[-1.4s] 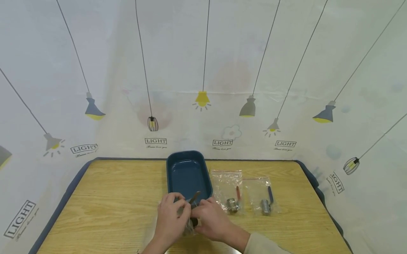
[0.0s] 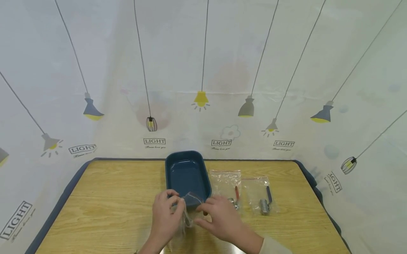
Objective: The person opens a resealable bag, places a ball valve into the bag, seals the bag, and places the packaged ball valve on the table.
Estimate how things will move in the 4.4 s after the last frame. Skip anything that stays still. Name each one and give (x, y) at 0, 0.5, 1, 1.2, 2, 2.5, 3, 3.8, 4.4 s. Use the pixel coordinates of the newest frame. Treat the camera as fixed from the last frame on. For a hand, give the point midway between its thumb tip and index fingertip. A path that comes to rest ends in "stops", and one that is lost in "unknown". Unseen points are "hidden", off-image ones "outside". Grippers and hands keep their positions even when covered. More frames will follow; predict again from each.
clear resealable bag: (183, 222) (183, 223) (181, 223) (180, 222) (178, 220) (181, 220) (190, 219) stops
steel ball valve with dark brown handle: hidden hidden (182, 220) (179, 223) (178, 225) (180, 226) (189, 228) (193, 226) (193, 226)
left hand: (186, 200) (185, 198) (182, 198) (179, 199) (173, 188) (173, 193) (178, 199) stops
right hand: (196, 212) (194, 216) (195, 212) (194, 211) (195, 210) (201, 206) (212, 196) (200, 196) (186, 199)

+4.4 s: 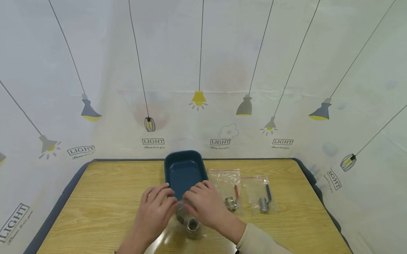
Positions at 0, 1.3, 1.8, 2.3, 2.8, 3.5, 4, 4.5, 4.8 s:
right hand: (185, 198) (184, 198) (179, 199) (180, 198) (183, 197) (188, 197) (191, 197) stops

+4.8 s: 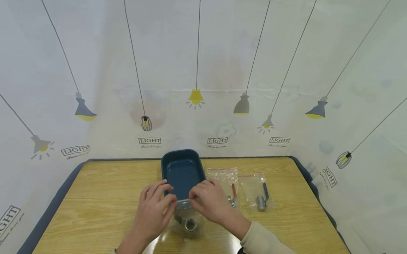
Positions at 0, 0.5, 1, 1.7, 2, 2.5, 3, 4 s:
right hand: (191, 196) (196, 196) (198, 196) (195, 197) (194, 198) (198, 198) (202, 197) (205, 197)

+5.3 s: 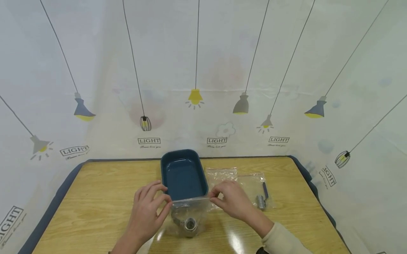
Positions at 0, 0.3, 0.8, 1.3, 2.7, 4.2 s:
right hand: (210, 196) (210, 196) (184, 197) (173, 196) (184, 197) (208, 195)

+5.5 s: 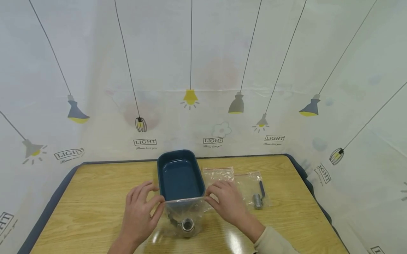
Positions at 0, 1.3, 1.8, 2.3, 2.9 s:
clear resealable bag: (184, 216) (183, 215) (181, 222) (181, 228) (184, 231)
steel ball valve with dark brown handle: (187, 225) (187, 222) (186, 236) (185, 247) (190, 249)
left hand: (166, 199) (162, 201) (161, 203) (162, 209) (158, 205)
right hand: (205, 195) (195, 209) (194, 216) (193, 226) (195, 229)

